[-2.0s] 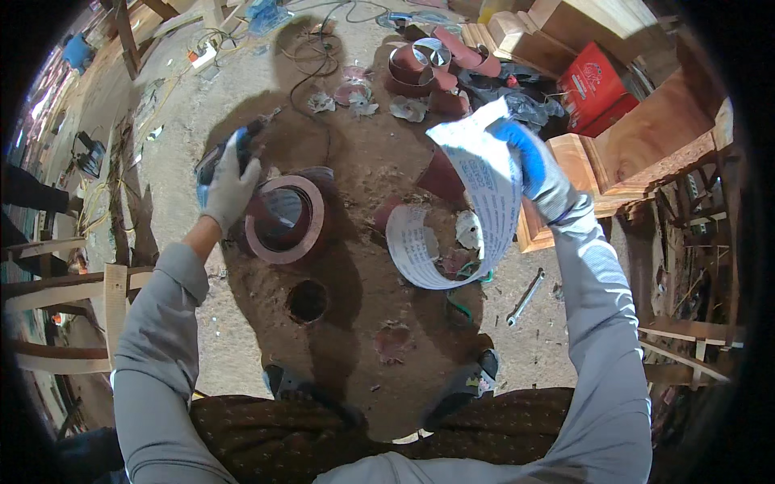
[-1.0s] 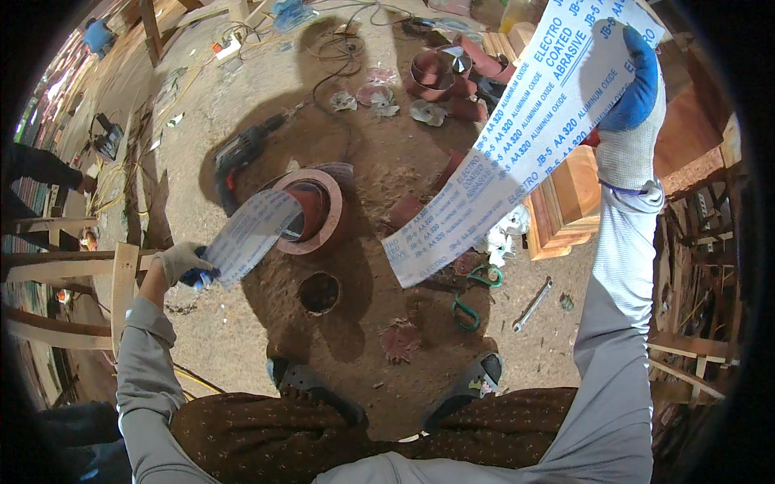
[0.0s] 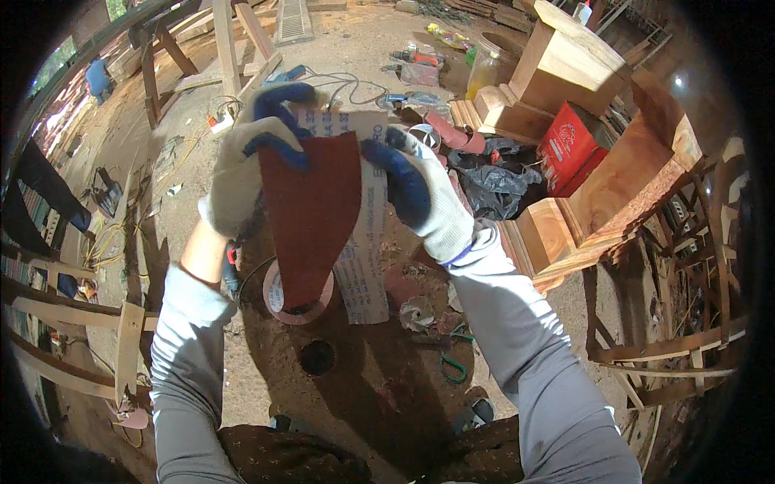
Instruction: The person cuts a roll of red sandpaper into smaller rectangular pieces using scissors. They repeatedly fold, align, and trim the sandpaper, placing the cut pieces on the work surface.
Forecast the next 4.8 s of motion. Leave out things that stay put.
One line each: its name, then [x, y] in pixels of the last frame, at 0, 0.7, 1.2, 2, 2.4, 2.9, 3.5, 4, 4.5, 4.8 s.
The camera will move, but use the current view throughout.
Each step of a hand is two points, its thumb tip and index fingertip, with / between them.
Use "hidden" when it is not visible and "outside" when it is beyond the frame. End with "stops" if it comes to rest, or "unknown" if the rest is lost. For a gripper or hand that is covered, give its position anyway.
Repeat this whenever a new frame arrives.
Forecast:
sandpaper strip with printed white backing: [367, 230] [358, 262] [354, 260] [300, 191] [291, 174] [209, 193] [241, 390] [235, 411] [274, 422] [261, 421]
red sandpaper strip: [310, 212] [324, 198] [317, 187] [257, 138] [249, 137] [181, 190] [241, 397] [245, 411] [282, 424] [272, 422]
left hand: [293, 142]/[296, 156] [283, 152]/[307, 133] [291, 145]/[286, 115] [186, 63]/[204, 24] [212, 2]/outside [83, 137]/[67, 98] [203, 468]/[202, 456] [168, 463]/[172, 457] [261, 383]/[258, 362] [255, 370]/[260, 369]
right hand: [374, 145]/[359, 135] [344, 162]/[337, 142] [337, 160]/[335, 128] [270, 207]/[266, 130] [269, 221]/[259, 195] [271, 279]/[265, 261] [266, 330]/[251, 320] [286, 362]/[269, 358] [298, 392]/[279, 383] [303, 369]/[279, 359]

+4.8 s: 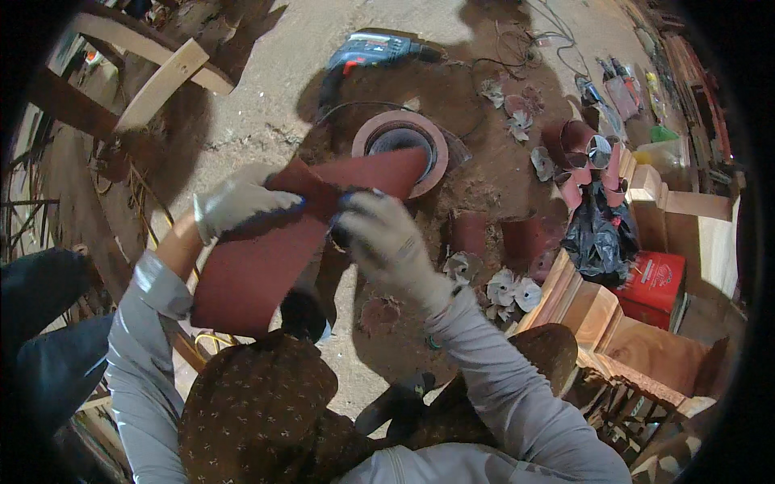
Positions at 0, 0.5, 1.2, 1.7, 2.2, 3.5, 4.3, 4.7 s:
green-handled scissors: [443, 318] [443, 318] [443, 318] [445, 314] [443, 317] [351, 262] [432, 327] [414, 307]
red sandpaper strip: [257, 264] [243, 256] [251, 252] [254, 262] [258, 265] [247, 264] [252, 262] [259, 263]
left hand: [292, 208]/[294, 207] [268, 215]/[275, 203] [279, 213]/[286, 203] [284, 221]/[295, 206] [283, 224]/[299, 203] [262, 232]/[277, 214] [271, 228]/[291, 211] [283, 229]/[300, 214]
right hand: [345, 246]/[333, 220] [463, 207]/[473, 186] [442, 338]/[469, 311] [430, 331]/[464, 309] [436, 333]/[466, 309] [353, 290]/[340, 268] [419, 342]/[435, 302] [425, 323]/[434, 294]

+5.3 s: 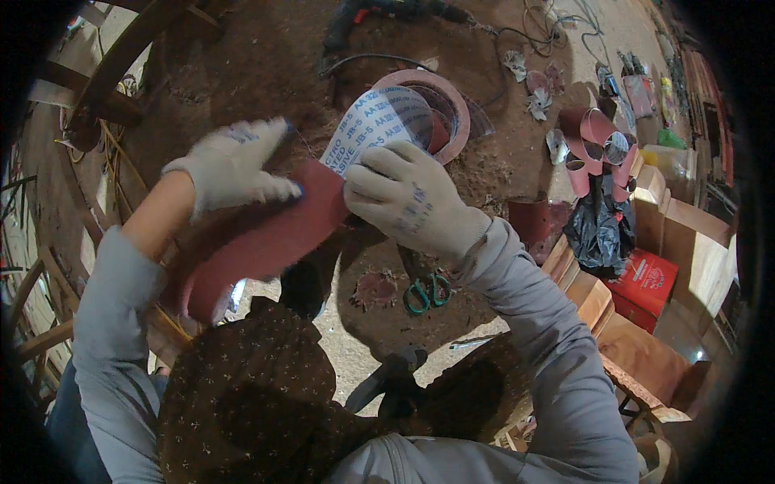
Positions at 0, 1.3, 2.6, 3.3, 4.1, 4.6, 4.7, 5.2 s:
sandpaper strip with printed white backing: [260, 248] [217, 185] hidden [648, 148] [627, 174] [609, 275] [601, 265] [623, 225]
red sandpaper strip: [260, 248] [223, 183] hidden [647, 148] [622, 177] [604, 278] [598, 266] [624, 228]
left hand: [294, 187]/[292, 142] [269, 113]/[268, 122] unknown
right hand: [367, 212]/[354, 202] [383, 216]/[360, 200] [673, 179]/[646, 95] [637, 280]/[631, 264] [639, 319]/[640, 297] [616, 313]/[618, 292] [612, 310]/[614, 291] [616, 299]/[652, 291]

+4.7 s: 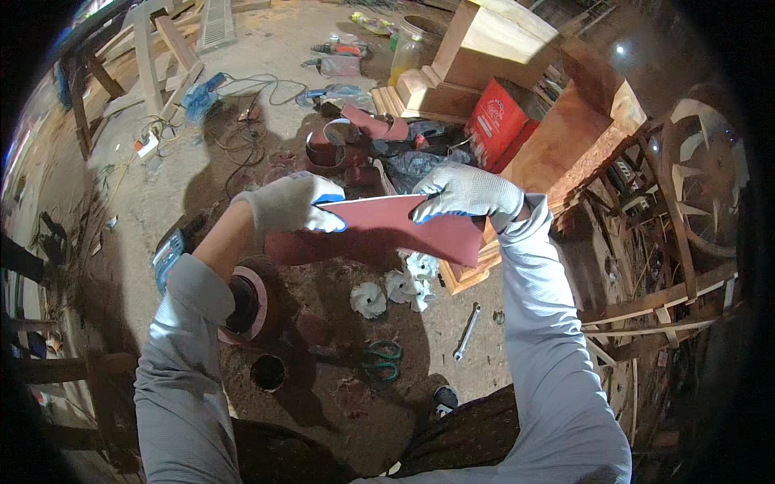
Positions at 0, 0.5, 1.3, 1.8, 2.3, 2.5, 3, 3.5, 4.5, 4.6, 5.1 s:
green-handled scissors: [367, 359] [367, 359] [367, 359] [353, 308] [353, 287] [355, 281] [354, 281] [353, 283] [360, 365] stops
sandpaper strip with printed white backing: [369, 226] [353, 184] [340, 196] [343, 213] [348, 224] [354, 227] [351, 231] [349, 232] [341, 238] [343, 249] [325, 277]
red sandpaper strip: [369, 230] [356, 184] [344, 196] [345, 212] [350, 224] [355, 228] [353, 231] [349, 232] [341, 242] [339, 254] [325, 281]
left hand: [336, 230]/[335, 209] [329, 193]/[333, 183] [314, 203]/[324, 192] [321, 221]/[329, 210] [327, 233]/[333, 225] [328, 240]/[341, 227] [331, 248]/[341, 238] [330, 248]/[335, 241] [329, 236]/[330, 228] [335, 242]/[335, 232] [329, 241]/[343, 230]
right hand: [422, 221]/[416, 207] [425, 205]/[433, 156] [388, 380]/[373, 360] [357, 321]/[342, 328] [358, 284]/[338, 301] [354, 275]/[334, 298] [359, 275]/[331, 297] [360, 276]/[333, 299] [361, 280]/[368, 249] [361, 251]/[362, 226] [343, 252]/[337, 248]

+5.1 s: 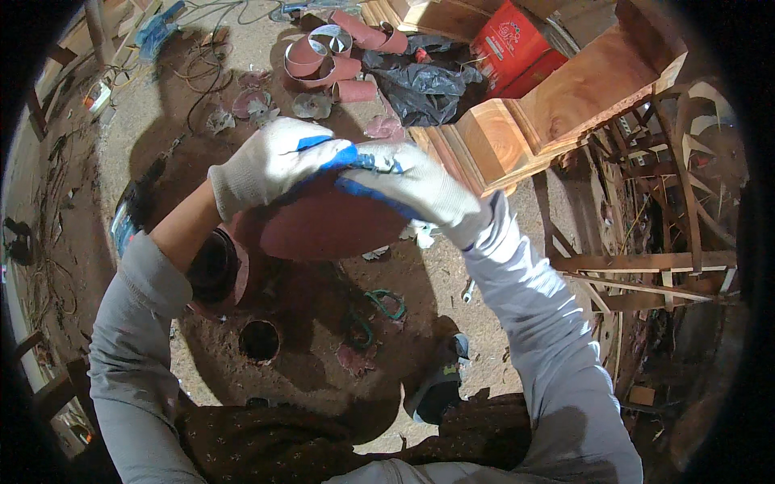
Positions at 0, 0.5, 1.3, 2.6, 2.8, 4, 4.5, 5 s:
sandpaper strip with printed white backing: [327, 218] [305, 193] [226, 103] [501, 30] [510, 26] [444, 67] [407, 97] [370, 61]
red sandpaper strip: [327, 224] [305, 195] [226, 103] [501, 33] [509, 30] [444, 67] [407, 97] [370, 61]
rectangular sandpaper piece: hidden hidden [494, 369] [392, 271] stops
rectangular sandpaper piece: hidden hidden [496, 370] [431, 211] stops
left hand: [329, 167]/[348, 150] [343, 164]/[334, 161] [228, 26]/[221, 36] [416, 26]/[397, 8] [431, 24]/outside [404, 33]/[371, 18] [359, 88]/[351, 71] [326, 64]/[331, 47]
right hand: [352, 180]/[342, 175] [341, 220]/[346, 214] [444, 352]/[446, 343] [595, 61]/[582, 44] [604, 63]/[592, 47] [575, 49]/[563, 36] [542, 70]/[539, 55] [372, 344]/[376, 309]

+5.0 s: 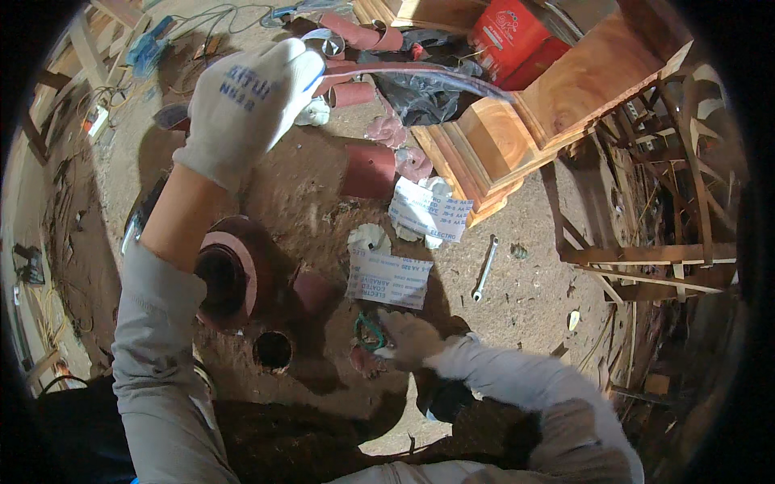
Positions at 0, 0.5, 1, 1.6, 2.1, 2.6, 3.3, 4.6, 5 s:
green-handled scissors: [369, 324] [370, 331] [376, 342] [359, 242] [366, 243] [366, 239] [356, 330] stops
sandpaper strip with printed white backing: [351, 73] [353, 149] [340, 156] [348, 160] [356, 167] [355, 169] [322, 189] [226, 159] [345, 209]
red sandpaper strip: [351, 73] [356, 148] [342, 156] [350, 160] [358, 167] [356, 169] [322, 191] [226, 159] [345, 209]
rectangular red sandpaper piece: hidden hidden hidden hidden hidden hidden hidden [472, 350] [445, 256]
left hand: [306, 81]/[308, 63] [306, 170]/[328, 144] [306, 176]/[319, 155] [325, 181]/[337, 165] [331, 195]/[340, 189] [332, 193]/[342, 186] [304, 188]/[304, 173] [226, 93]/[235, 111] [338, 114]/[329, 99]
right hand: [381, 348]/[384, 312] [380, 345]/[384, 312] [368, 349]/[366, 327] [372, 260]/[342, 269] [378, 247]/[343, 259] [382, 245]/[345, 257] [355, 284]/[358, 241] [484, 333]/[489, 323] [498, 215]/[502, 188]

